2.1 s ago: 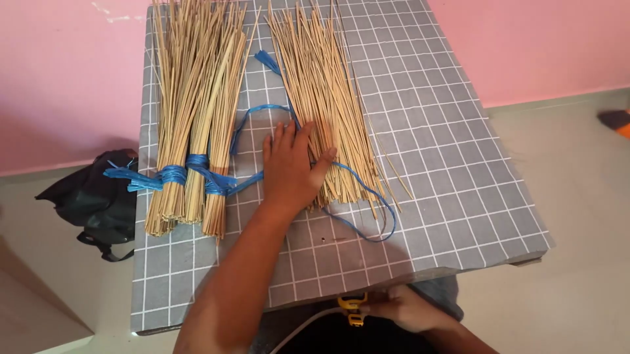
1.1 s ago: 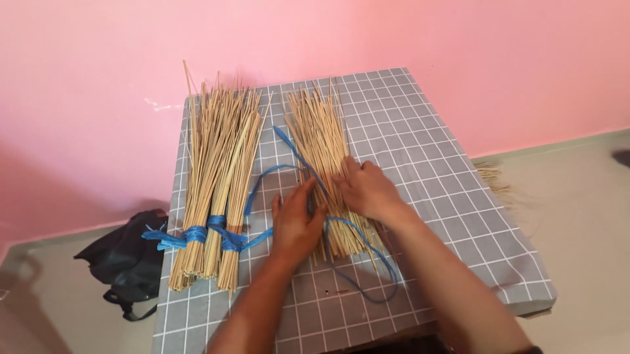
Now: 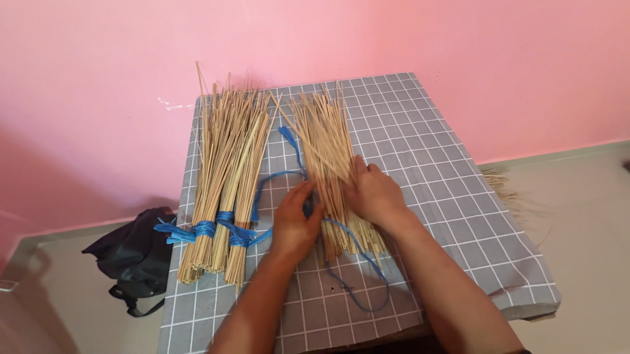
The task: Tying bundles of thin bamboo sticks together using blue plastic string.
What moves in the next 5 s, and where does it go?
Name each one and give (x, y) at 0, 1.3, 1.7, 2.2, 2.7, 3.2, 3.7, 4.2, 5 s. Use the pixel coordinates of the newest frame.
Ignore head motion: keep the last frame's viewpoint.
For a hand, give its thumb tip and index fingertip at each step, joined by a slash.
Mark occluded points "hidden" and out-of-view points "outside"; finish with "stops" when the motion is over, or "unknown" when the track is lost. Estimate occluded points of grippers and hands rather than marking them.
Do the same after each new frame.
long blue plastic string: (320, 214) (313, 207) (290, 224) (297, 222) (289, 225) (299, 232) (293, 234) (299, 249) (299, 249)
left hand: (323, 207)/(316, 184) (304, 199)/(307, 191) (277, 185)/(286, 180) (309, 208)/(319, 198) (291, 192)/(294, 190) (317, 222)/(312, 204) (303, 195)/(289, 176) (253, 191)/(253, 159) (216, 196)/(205, 201)
right hand: (345, 188)/(360, 161) (324, 185)/(343, 158) (314, 194)/(338, 156) (321, 192)/(335, 161) (313, 201)/(332, 164) (318, 212)/(330, 164) (320, 210)/(331, 166) (354, 190)/(349, 176) (345, 185)/(349, 168)

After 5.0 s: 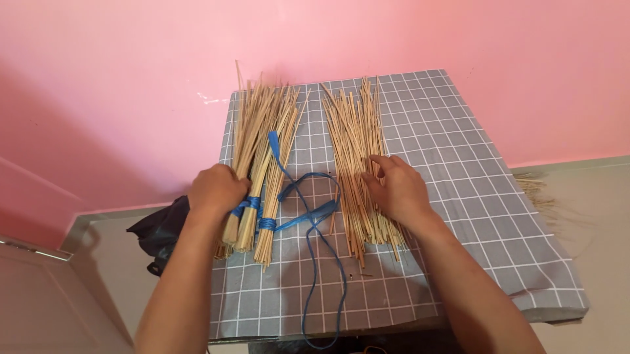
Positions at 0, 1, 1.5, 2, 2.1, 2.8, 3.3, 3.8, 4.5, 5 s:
bundle of bamboo sticks: (246, 157) (294, 121) (313, 119) (304, 126) (304, 125) (322, 133) (350, 144) (355, 124) (351, 122) (349, 125)
blue plastic string tie: (237, 209) (350, 204) (344, 194) (352, 193) (353, 194) (360, 195) (356, 187) (354, 192) (346, 184) (353, 185)
left hand: (245, 184)/(234, 188) (319, 163)/(341, 152) (341, 173)/(338, 161) (345, 175)/(340, 161) (347, 177)/(339, 163) (348, 179)/(343, 163) (367, 207)/(343, 160) (352, 200)/(338, 160) (359, 183)/(344, 159) (352, 188)/(339, 159)
right hand: (367, 177)/(371, 161) (361, 215)/(352, 178) (360, 201)/(352, 183) (369, 198)/(367, 194) (369, 199)/(367, 195) (375, 191)/(368, 189) (373, 189)/(368, 188) (367, 193)/(360, 182) (365, 196)/(361, 189) (366, 195)/(367, 193)

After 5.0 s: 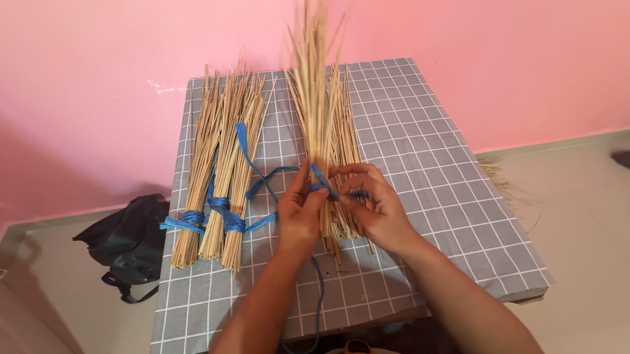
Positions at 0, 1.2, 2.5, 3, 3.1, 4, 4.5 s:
bundle of bamboo sticks: (316, 123) (409, 126) (461, 142) (446, 141) (442, 143) (450, 147) (484, 147)
blue plastic string tie: (323, 187) (340, 221) (351, 203) (340, 229) (337, 231) (325, 223) (319, 219)
left hand: (322, 189)/(307, 158) (369, 234)/(347, 167) (357, 214)/(336, 172) (353, 247)/(347, 230) (354, 251)/(347, 239) (361, 216)/(344, 180) (340, 228)/(328, 217)
right hand: (337, 197)/(337, 195) (378, 182)/(361, 145) (396, 160)/(398, 160) (371, 179)/(380, 171) (366, 183)/(376, 169) (372, 170)/(380, 168) (459, 134)/(457, 139)

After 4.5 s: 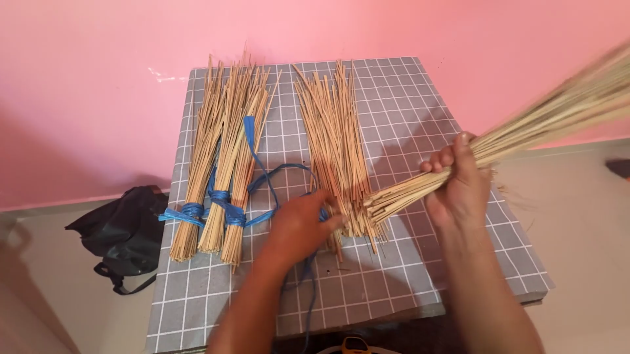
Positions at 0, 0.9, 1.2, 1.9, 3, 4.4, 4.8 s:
bundle of bamboo sticks: (492, 148) (348, 120) (345, 129) (348, 148) (355, 149) hidden hidden
blue plastic string tie: (323, 213) (310, 188) (309, 188) (311, 187) (318, 179) (332, 242) (332, 242)
bundle of bamboo sticks: (227, 159) (227, 159) (227, 159) (227, 159) (227, 159) (345, 104) (322, 114)
blue plastic string tie: (220, 198) (220, 198) (220, 198) (220, 198) (220, 198) (327, 183) (341, 184)
left hand: (344, 224)/(332, 212) (324, 185)/(310, 180) (324, 186)/(310, 180) (323, 187)/(311, 178) (321, 175)/(315, 163) (308, 170)/(337, 178) (338, 190)/(339, 158)
right hand: (468, 134)/(465, 139) (337, 139)/(341, 129) (334, 146)/(342, 131) (341, 147)/(353, 133) (360, 174)/(365, 161) (361, 181)/(355, 166) (346, 196)/(357, 157)

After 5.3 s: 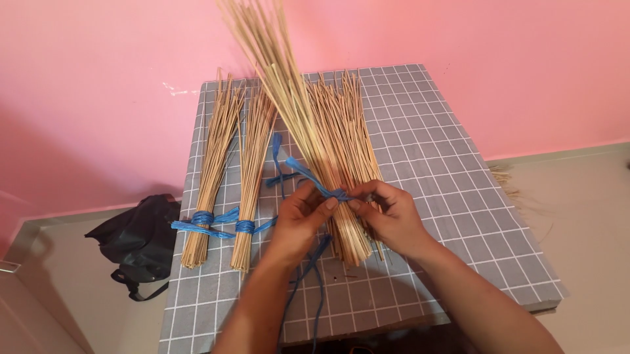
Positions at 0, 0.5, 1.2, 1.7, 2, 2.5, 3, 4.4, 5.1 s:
bundle of bamboo sticks: (303, 133) (301, 132) (306, 132) (311, 131) (323, 132) (328, 138) (314, 130) (441, 145) (472, 157)
blue plastic string tie: (337, 196) (339, 199) (338, 198) (333, 197) (333, 197) (331, 201) (314, 203) (357, 214) (386, 174)
left hand: (338, 204)/(332, 177) (353, 214)/(338, 184) (355, 212)/(341, 192) (341, 206)/(325, 177) (339, 208)/(326, 180) (325, 206)/(325, 184) (299, 184)/(316, 180) (282, 172)/(285, 176) (322, 194)/(297, 177)
right hand: (350, 211)/(350, 198) (351, 203)/(350, 200) (351, 206)/(350, 194) (348, 200)/(348, 197) (345, 203)/(345, 202) (338, 235)/(350, 228) (362, 199)/(363, 211) (383, 175)/(386, 179) (432, 149)/(432, 157)

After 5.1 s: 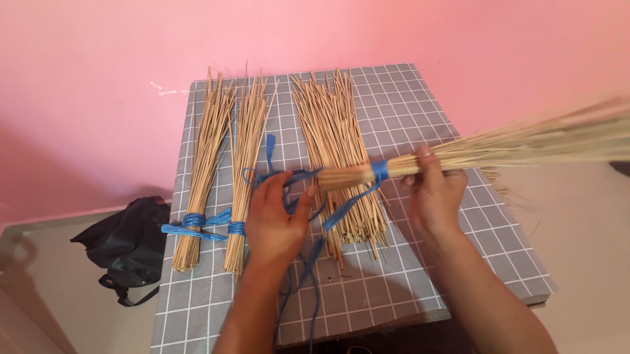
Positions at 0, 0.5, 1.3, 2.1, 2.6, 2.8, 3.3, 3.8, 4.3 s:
blue plastic string tie: (379, 171) (368, 173) (346, 198) (373, 184) (347, 193) (339, 200) (342, 197) (336, 196) (331, 217)
left hand: (315, 192)/(290, 175) (310, 182)/(296, 169) (327, 195)/(323, 187) (273, 187)/(274, 169) (355, 214)/(331, 183) (347, 218)/(341, 177) (321, 215)/(312, 193) (357, 225)/(336, 182) (346, 222)/(336, 194)
right hand: (424, 146)/(424, 154) (409, 153)/(411, 159) (379, 173)/(384, 179) (415, 154)/(418, 164) (383, 170)/(388, 174) (370, 176)/(374, 176) (379, 176)/(382, 176) (369, 178)/(374, 176) (367, 182)/(373, 176)

